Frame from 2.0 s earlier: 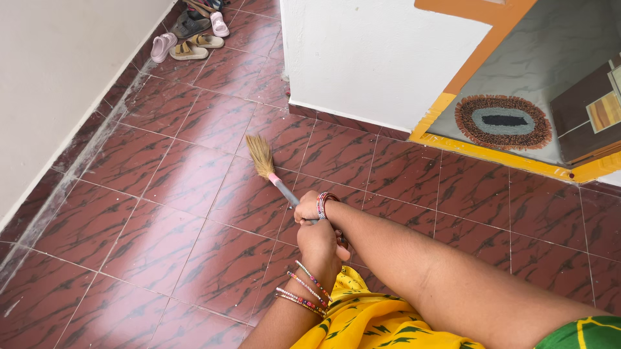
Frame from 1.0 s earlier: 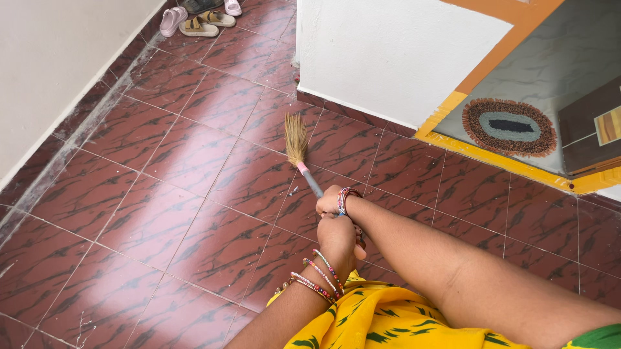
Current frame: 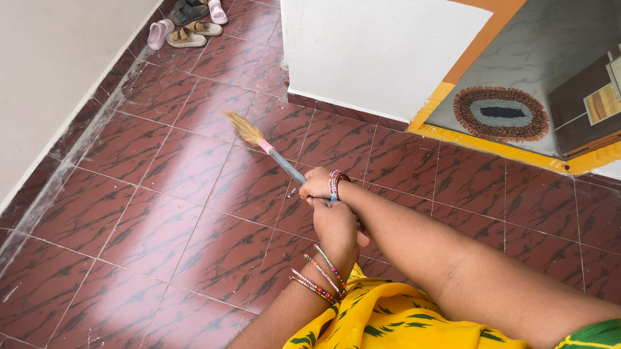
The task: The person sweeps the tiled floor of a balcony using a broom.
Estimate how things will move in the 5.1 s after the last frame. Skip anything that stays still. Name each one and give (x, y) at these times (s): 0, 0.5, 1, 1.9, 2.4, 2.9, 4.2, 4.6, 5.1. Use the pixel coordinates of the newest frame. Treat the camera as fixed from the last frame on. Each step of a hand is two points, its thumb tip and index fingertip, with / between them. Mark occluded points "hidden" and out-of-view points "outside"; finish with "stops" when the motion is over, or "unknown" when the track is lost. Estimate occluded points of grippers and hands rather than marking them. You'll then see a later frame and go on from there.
grass broom with grey and pink handle: (270, 150) (301, 183) (272, 190) (334, 214) (332, 237) (427, 249) (359, 281) (443, 263) (396, 268)
left hand: (337, 202)/(327, 193) (353, 226)/(357, 219) (341, 225)/(340, 218) (383, 277)/(387, 273) (419, 312)/(421, 315) outside outside outside outside
right hand: (303, 196)/(305, 193) (327, 221)/(330, 220) (305, 227)/(307, 225) (348, 259)/(351, 259) (360, 286)/(362, 280) (421, 308)/(423, 305) (373, 338)/(374, 331) (430, 306)/(430, 306) (397, 311)/(400, 312)

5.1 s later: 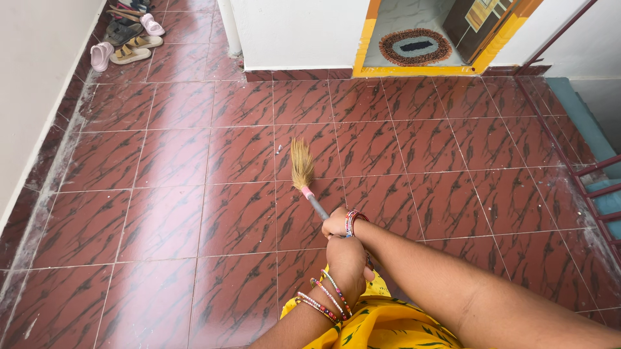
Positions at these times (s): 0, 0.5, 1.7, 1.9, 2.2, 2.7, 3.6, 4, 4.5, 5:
grass broom with grey and pink handle: (309, 195) (258, 196) (294, 145) (267, 146) (233, 154) (285, 145) (243, 223) (262, 239) (246, 265) (247, 234)
left hand: (355, 242)/(359, 236) (329, 239)/(312, 239) (331, 196)/(333, 189) (325, 195)/(322, 194) (323, 199)/(308, 200) (320, 191)/(322, 186) (312, 267)/(301, 269) (310, 282)/(302, 280) (301, 307)/(293, 313) (297, 279)/(283, 278)
right hand: (327, 235)/(331, 236) (293, 234)/(297, 232) (312, 187)/(315, 185) (299, 193)/(305, 188) (284, 199)/(289, 194) (303, 185)/(308, 183) (279, 269)/(285, 263) (287, 283)/(293, 279) (278, 314)/(282, 309) (271, 282)/(277, 278)

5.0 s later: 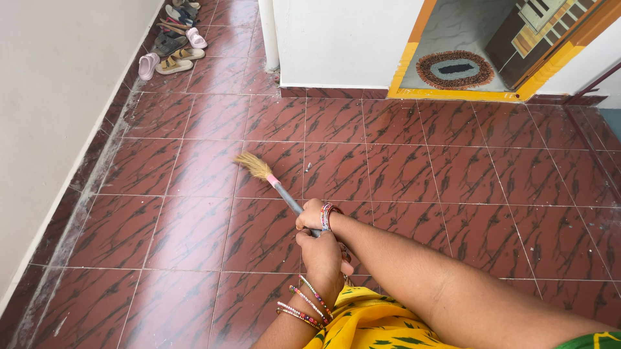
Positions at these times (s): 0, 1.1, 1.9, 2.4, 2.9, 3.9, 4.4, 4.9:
grass broom with grey and pink handle: (276, 184) (268, 220) (286, 180) (242, 149) (235, 111) (217, 104) (207, 79) (210, 91)
left hand: (328, 233)/(313, 229) (331, 270)/(310, 268) (321, 225)/(317, 220) (295, 176)/(286, 176) (282, 149)/(270, 147) (268, 124)/(269, 120) (257, 117)/(258, 114) (248, 120)/(246, 115)
right hand: (299, 228)/(306, 224) (297, 264)/(301, 259) (306, 220)/(307, 217) (277, 183)/(280, 179) (265, 150)/(268, 147) (255, 136)/(259, 133) (243, 120)/(245, 118) (242, 128)/(247, 125)

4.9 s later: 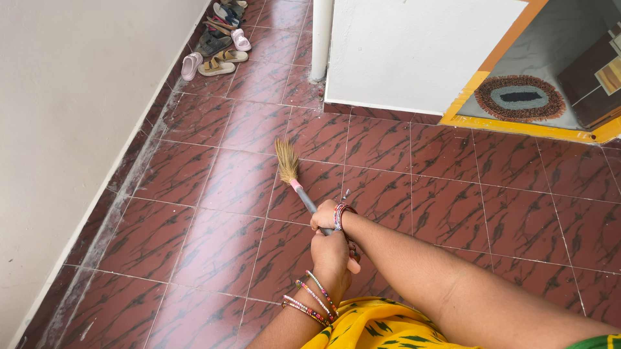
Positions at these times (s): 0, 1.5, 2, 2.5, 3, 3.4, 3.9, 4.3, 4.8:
grass broom with grey and pink handle: (297, 187) (269, 181) (235, 181) (259, 150) (271, 169) (254, 174) (229, 161) (279, 144) (268, 160)
left hand: (341, 237)/(338, 228) (307, 215)/(310, 216) (296, 208)/(285, 210) (304, 198)/(298, 194) (309, 206)/(306, 202) (297, 210)/(294, 206) (291, 200)/(280, 202) (310, 193)/(307, 191) (304, 202)/(301, 202)
right hand: (315, 228)/(320, 225) (290, 218)/(296, 215) (269, 215)/(275, 210) (282, 193)/(285, 191) (292, 207)/(296, 204) (280, 212)/(284, 210) (265, 203)/(268, 199) (293, 186)/(294, 183) (288, 201)/(290, 199)

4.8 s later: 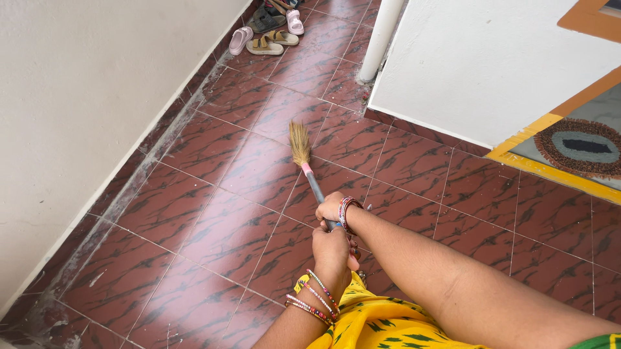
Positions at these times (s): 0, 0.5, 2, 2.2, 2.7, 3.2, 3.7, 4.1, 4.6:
grass broom with grey and pink handle: (308, 172) (271, 181) (255, 193) (259, 176) (292, 203) (267, 209) (246, 197) (275, 180) (268, 201)
left hand: (340, 228)/(337, 227) (330, 225)/(315, 223) (328, 228)/(309, 230) (329, 225)/(314, 222) (339, 238)/(331, 238) (327, 243)/(317, 244) (319, 234)/(304, 233) (321, 230)/(312, 226) (308, 225)/(307, 229)
right hand: (319, 217)/(321, 215) (299, 222)/(303, 218) (291, 228)/(295, 223) (293, 216)/(296, 214) (315, 236)/(319, 233) (299, 245)/(302, 239) (284, 231)/(288, 227) (296, 219)/(301, 214) (287, 234)/(293, 231)

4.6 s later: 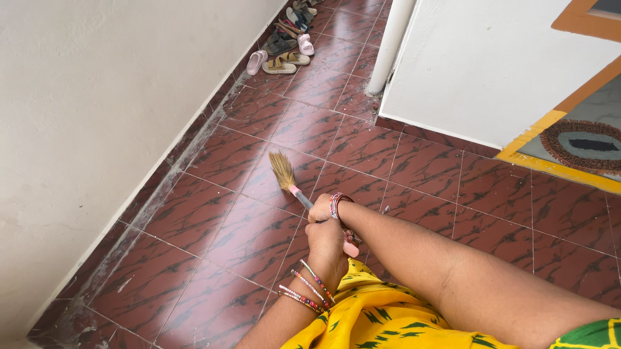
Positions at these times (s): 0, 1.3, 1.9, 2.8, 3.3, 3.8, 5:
grass broom with grey and pink handle: (297, 193) (307, 138) (293, 132) (293, 115) (280, 113) (300, 106) (313, 96)
left hand: (335, 212)/(334, 218) (334, 162)/(334, 160) (326, 152)/(326, 152) (316, 136)/(317, 136) (311, 138)/(304, 138) (317, 135)/(314, 136) (331, 127)/(325, 130)
right hand: (312, 226)/(318, 224) (314, 170)/(317, 171) (306, 165)/(308, 166) (301, 150)/(305, 151) (293, 150)/(296, 149) (305, 144)/(307, 144) (319, 137)/(321, 136)

